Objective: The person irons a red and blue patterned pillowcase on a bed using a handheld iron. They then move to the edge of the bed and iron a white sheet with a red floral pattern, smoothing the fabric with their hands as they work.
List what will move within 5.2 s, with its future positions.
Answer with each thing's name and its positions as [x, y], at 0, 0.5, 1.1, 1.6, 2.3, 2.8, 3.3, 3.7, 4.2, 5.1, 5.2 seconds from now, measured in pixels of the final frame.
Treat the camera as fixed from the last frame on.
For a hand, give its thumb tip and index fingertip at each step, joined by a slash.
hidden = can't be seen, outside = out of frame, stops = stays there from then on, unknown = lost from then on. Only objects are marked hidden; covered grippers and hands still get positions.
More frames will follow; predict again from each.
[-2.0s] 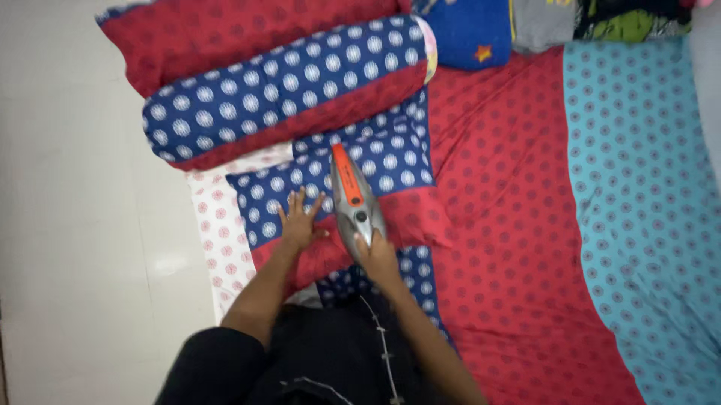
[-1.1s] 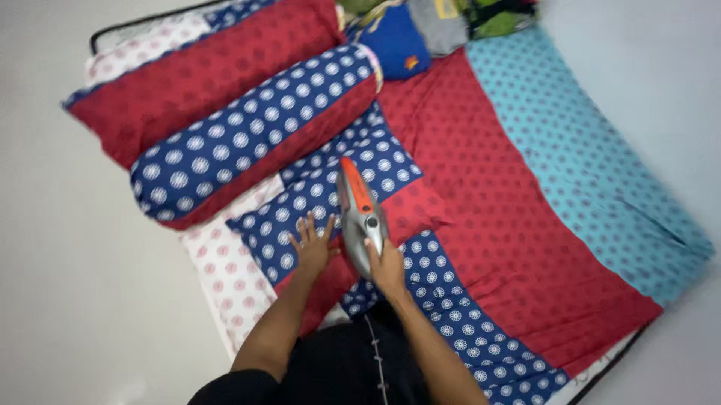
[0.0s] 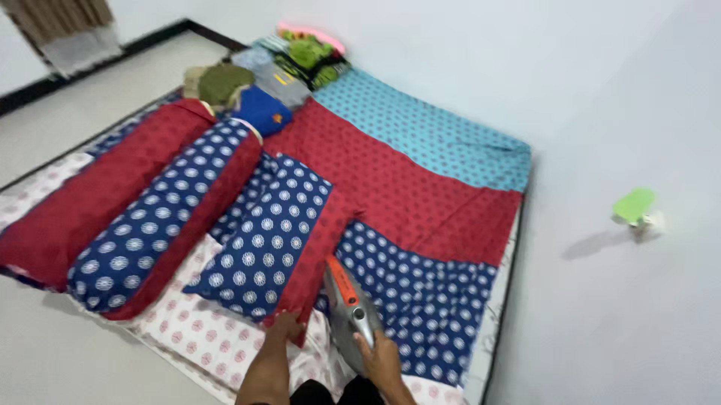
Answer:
grey and orange handheld vacuum: [350, 309] [346, 332] [353, 367] outside outside outside outside outside outside outside outside
striped floral bed sheet: [366, 208] [366, 208] [366, 208] [366, 208] [366, 208] [366, 208] [366, 208] [366, 208] [366, 208] [335, 343] [328, 347]
left hand: [313, 318]/[304, 297] [296, 339]/[296, 319] outside outside outside outside outside outside outside outside outside
right hand: [357, 335]/[369, 330] [345, 348]/[358, 361] outside outside outside outside outside outside outside outside outside

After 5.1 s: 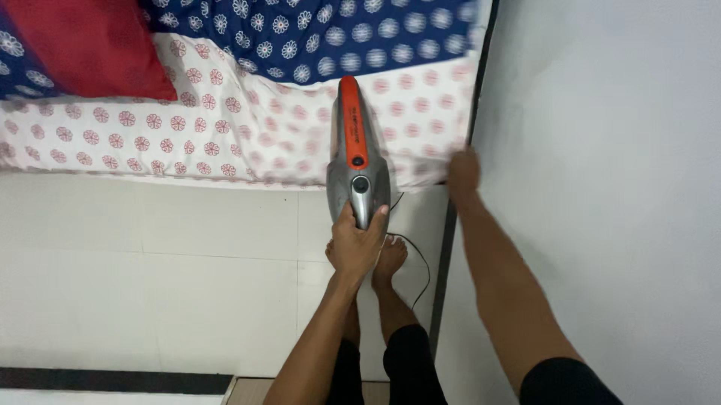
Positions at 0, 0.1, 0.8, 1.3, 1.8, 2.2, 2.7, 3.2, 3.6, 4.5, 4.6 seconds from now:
grey and orange handheld vacuum: [357, 161] [339, 157] [330, 156] [316, 167] [307, 219] [293, 297] outside outside outside outside outside
red and blue patterned pillow: [73, 45] [73, 45] [73, 45] [73, 45] [73, 45] [73, 45] [73, 45] [73, 45] [73, 45] outside outside
striped floral bed sheet: [270, 84] [271, 93] [245, 106] outside stops
left hand: [382, 207]/[369, 207] [369, 203]/[357, 204] [360, 194]/[349, 195] [350, 209]/[338, 210] [335, 289]/[349, 272] outside/[359, 371] outside outside outside outside outside
right hand: [453, 158]/[454, 157] [460, 157]/[465, 161] [422, 179]/[424, 177] [401, 212]/[404, 203] [402, 252]/[387, 260] [364, 346]/[373, 360] outside outside [51, 105]/[82, 113] [74, 54]/[120, 51] [63, 52]/[102, 51]

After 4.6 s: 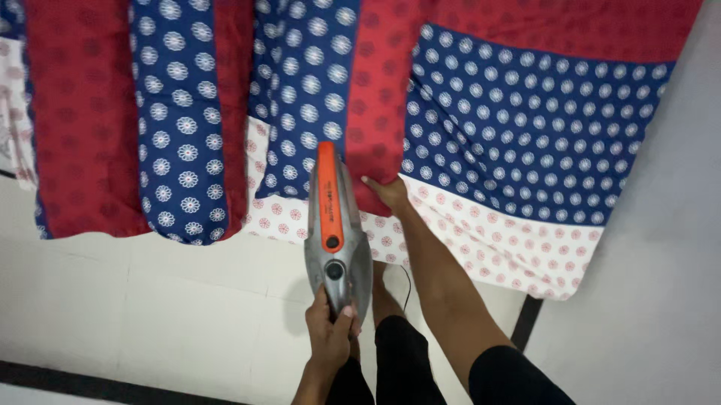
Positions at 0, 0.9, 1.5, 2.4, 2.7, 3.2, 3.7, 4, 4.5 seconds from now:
grey and orange handheld vacuum: [335, 236] [376, 216] [172, 225] [49, 183] [102, 183] [340, 192] [386, 191] [318, 191] [190, 174]
red and blue patterned pillow: [336, 90] [611, 147] stops
blue and red patterned bolster: [188, 113] [188, 113] [188, 113] [215, 96] [269, 105] [555, 139] [596, 119] [499, 93] [443, 88]
left hand: [349, 305]/[348, 285] [377, 289]/[382, 266] [197, 294]/[205, 278] [65, 247]/[76, 226] [123, 258]/[128, 247] [333, 278]/[338, 265] [377, 277]/[384, 258] [316, 267]/[326, 241] [205, 241]/[197, 240]
right hand: [362, 179]/[374, 170] [547, 253]/[547, 248] [286, 213]/[295, 215] [244, 153]/[249, 155] [324, 164]/[327, 173] [611, 208]/[603, 213] [652, 163]/[637, 168] [471, 169]/[461, 174] [206, 217]/[207, 220]

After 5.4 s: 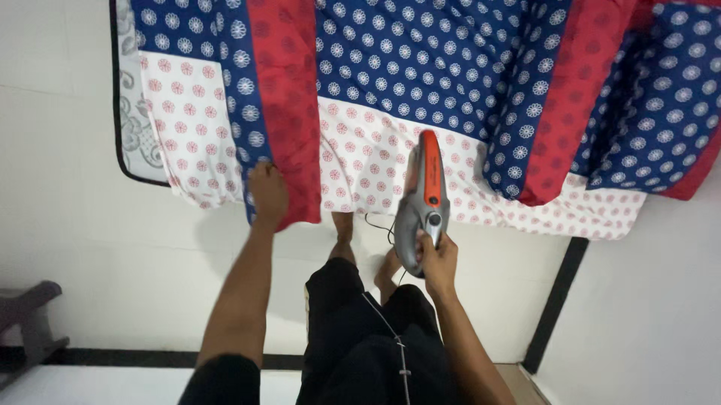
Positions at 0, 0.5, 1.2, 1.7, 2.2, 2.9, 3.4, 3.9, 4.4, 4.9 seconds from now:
grey and orange handheld vacuum: [425, 202] [527, 203] outside [605, 257] [387, 290] [197, 226] [51, 194] outside outside outside
red bolster with blue patterned stripe: [273, 107] [379, 111] [679, 113] [634, 106] [634, 106] [634, 106] hidden hidden hidden hidden
left hand: [280, 178]/[278, 173] [418, 196]/[416, 195] outside [534, 256]/[534, 224] [251, 339]/[212, 321] [26, 264]/outside outside outside outside [1, 33]/[29, 28]
right hand: [420, 232]/[420, 240] [510, 244]/[509, 251] outside [590, 290]/[589, 292] [392, 317]/[397, 320] [203, 245]/[207, 258] [62, 209]/[54, 221] outside outside outside

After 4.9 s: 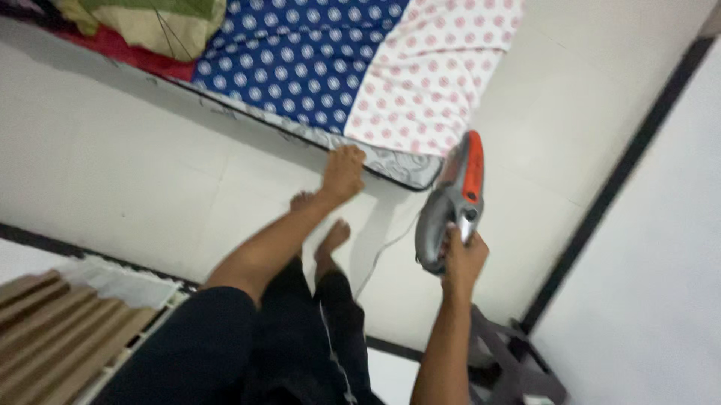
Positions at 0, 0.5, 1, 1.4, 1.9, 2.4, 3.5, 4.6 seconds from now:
grey and orange handheld vacuum: [455, 200] [438, 211] [432, 205] [424, 201] [418, 186] [384, 163] [305, 99] [287, 25]
striped floral bed sheet: [344, 62] [344, 62] [343, 102] [343, 95] outside stops
left hand: [357, 172]/[359, 150] [375, 155]/[382, 143] [363, 182]/[366, 179] [404, 172]/[407, 166] [349, 220]/[357, 215] [281, 266]/[279, 263] [190, 214]/[190, 203] [166, 203]/[157, 163]
right hand: [452, 223]/[451, 232] [432, 234]/[430, 241] [427, 226]/[424, 231] [419, 224]/[417, 231] [434, 205]/[414, 213] [402, 177]/[386, 189] [299, 111]/[315, 109] [280, 46]/[293, 48]

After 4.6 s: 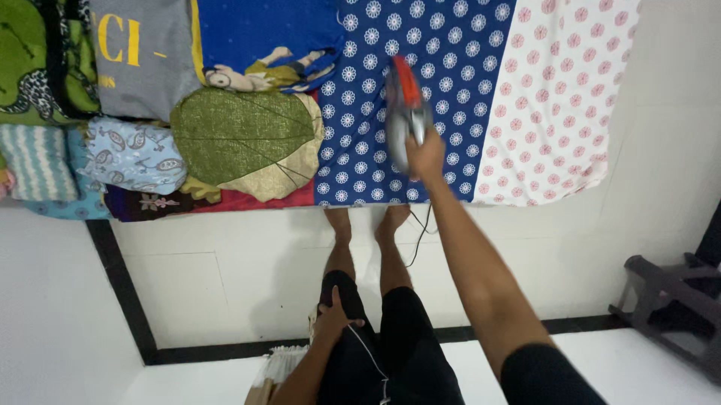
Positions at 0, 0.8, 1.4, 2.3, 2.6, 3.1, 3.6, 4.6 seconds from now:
grey and orange handheld vacuum: [408, 113] [453, 173] [448, 180] [585, 219] [579, 227] [569, 220] [539, 224] [549, 205]
left hand: [362, 325]/[330, 285] [359, 317]/[330, 281] [361, 315]/[333, 274] [363, 312]/[335, 272] [372, 297]/[348, 261] [408, 312]/[405, 280] [404, 306]/[403, 273] [414, 292]/[413, 263]
right hand: [412, 139]/[420, 132] [467, 204]/[479, 190] [432, 210]/[440, 206] [582, 226]/[575, 242] [579, 238]/[573, 255] [573, 233]/[566, 240] [539, 242]/[534, 253] [544, 218]/[542, 230]

